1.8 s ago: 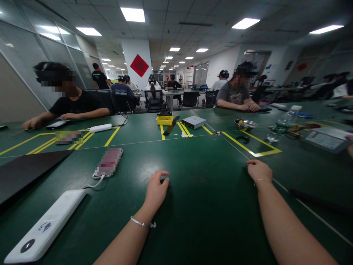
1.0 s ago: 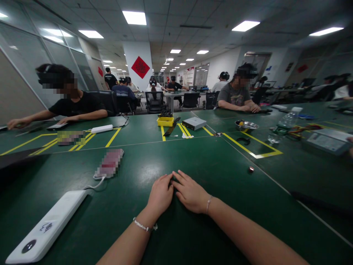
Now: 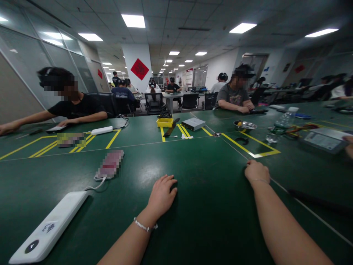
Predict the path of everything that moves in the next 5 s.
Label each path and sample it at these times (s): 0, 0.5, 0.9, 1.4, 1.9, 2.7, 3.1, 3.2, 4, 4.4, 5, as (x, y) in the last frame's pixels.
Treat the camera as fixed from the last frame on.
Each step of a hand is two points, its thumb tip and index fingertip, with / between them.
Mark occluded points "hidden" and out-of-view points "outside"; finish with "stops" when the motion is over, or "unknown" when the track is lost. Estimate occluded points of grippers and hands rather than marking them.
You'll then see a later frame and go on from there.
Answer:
small orange cap: (250, 168) (250, 168) (250, 168) (250, 168) (250, 168) hidden hidden hidden hidden hidden (179, 177)
left hand: (175, 188)/(177, 181) (175, 188)/(178, 182) (175, 188)/(178, 182) (177, 183)/(178, 179) (174, 178)/(174, 180) (172, 176)/(174, 184) (175, 182)/(173, 179) (176, 184)/(173, 180) (175, 185)/(173, 182) (175, 185)/(174, 179) (177, 184)/(178, 181)
right hand: (249, 166)/(247, 164) (250, 167)/(249, 162) (250, 167)/(248, 162) (194, 171)/(188, 166) (213, 162)/(211, 156) (207, 163)/(204, 164) (184, 174)/(184, 173) (185, 171)/(184, 174) (183, 178)/(181, 177) (182, 177)/(182, 178) (179, 176)/(181, 177)

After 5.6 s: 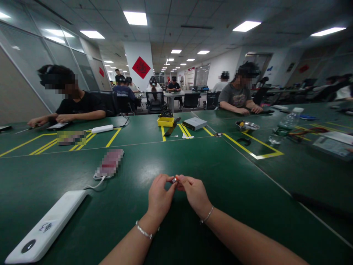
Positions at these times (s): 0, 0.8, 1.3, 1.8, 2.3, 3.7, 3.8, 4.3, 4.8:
small silver and black switch body: (174, 180) hidden hidden (250, 172) hidden hidden hidden hidden (170, 178)
small orange cap: (177, 177) hidden hidden (251, 170) (251, 170) (251, 170) (251, 170) (251, 170) (229, 172)
left hand: (176, 183)/(175, 182) (170, 179)/(169, 175) (166, 178)/(168, 176) (176, 188)/(176, 177) unknown
right hand: (180, 175)/(175, 181) (240, 164)/(238, 165) (242, 162)/(242, 159) (183, 190)/(177, 178) (251, 172)/(245, 168) (243, 164)/(241, 163) (233, 162)/(231, 160) (183, 182)/(181, 176) (245, 169)/(244, 168)

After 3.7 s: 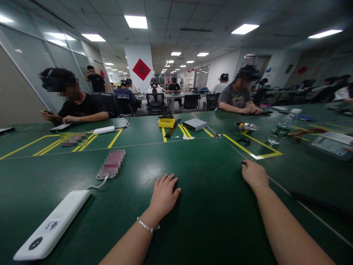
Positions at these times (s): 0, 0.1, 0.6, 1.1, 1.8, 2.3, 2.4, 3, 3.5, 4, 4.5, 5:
small silver and black switch body: hidden hidden hidden (171, 178) (175, 177) (174, 177) (175, 179) (176, 177) (177, 179) (178, 180) (176, 180) (204, 164)
small orange cap: (250, 169) (250, 169) (250, 169) (228, 171) (185, 176) (186, 177) (185, 178) (186, 175) (183, 177) (181, 178) (178, 177) hidden
left hand: (179, 188)/(178, 179) (178, 188)/(178, 180) (177, 181)/(179, 185) (170, 175)/(174, 175) (173, 176)/(178, 179) (172, 175)/(176, 184) (173, 176)/(177, 184) (175, 180)/(176, 180) stops
right hand: (242, 164)/(241, 162) (233, 162)/(231, 160) (184, 181)/(182, 175) (245, 168)/(243, 168) (186, 171)/(185, 173) (185, 172)/(186, 175) (184, 173)/(184, 175) (186, 170)/(184, 177) (184, 175)/(183, 176) (182, 174)/(178, 177) (181, 175)/(175, 178) (206, 163)/(202, 163)

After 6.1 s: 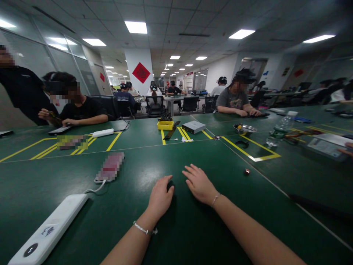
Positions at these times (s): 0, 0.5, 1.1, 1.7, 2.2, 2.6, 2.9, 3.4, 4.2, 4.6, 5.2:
small silver and black switch body: (247, 172) (247, 172) hidden hidden hidden (176, 183) (170, 178) (171, 179) stops
small orange cap: (245, 171) (245, 171) (245, 171) (245, 171) (245, 171) (245, 171) (245, 171) hidden hidden (180, 186) (181, 183)
left hand: (171, 187)/(171, 176) (173, 192)/(174, 182) (174, 192)/(175, 184) (174, 192)/(176, 184) (175, 191)/(176, 183) (175, 186)/(176, 185) (170, 180)/(172, 179) (173, 183)/(172, 180) (172, 180)/(174, 183) stops
right hand: (189, 180)/(184, 172) (227, 167)/(223, 162) (249, 170)/(247, 171) (246, 169)/(245, 168) (218, 167)/(216, 167) (181, 180)/(178, 180) (225, 168)/(226, 161) (227, 170)/(222, 170) (179, 189)/(180, 185) (179, 184)/(179, 183) (181, 183)/(184, 181)

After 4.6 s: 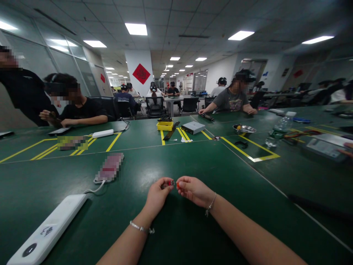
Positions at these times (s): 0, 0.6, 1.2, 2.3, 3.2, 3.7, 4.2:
small silver and black switch body: (172, 183) (172, 180) (174, 182) (170, 181) (182, 180) hidden hidden
small orange cap: (178, 186) (179, 183) (179, 181) (172, 179) hidden hidden hidden
right hand: (178, 185)/(178, 184) (180, 183)/(182, 181) (181, 183)/(181, 179) (177, 185)/(174, 178) (186, 174)/(184, 172) (247, 169)/(243, 168) (224, 161)/(221, 160)

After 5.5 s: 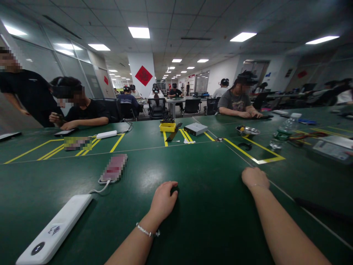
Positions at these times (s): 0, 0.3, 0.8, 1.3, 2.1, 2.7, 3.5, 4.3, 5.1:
small orange cap: hidden hidden (245, 173) (225, 176) (182, 185) (183, 182) (179, 182) (176, 180) (180, 183)
right hand: (248, 172)/(246, 173) (228, 166)/(227, 170) (181, 184)/(181, 184) (242, 172)/(241, 174) (183, 185)/(183, 183) (185, 180)/(183, 179) (180, 185)/(178, 180) (178, 188)/(175, 176) (182, 182)/(179, 173)

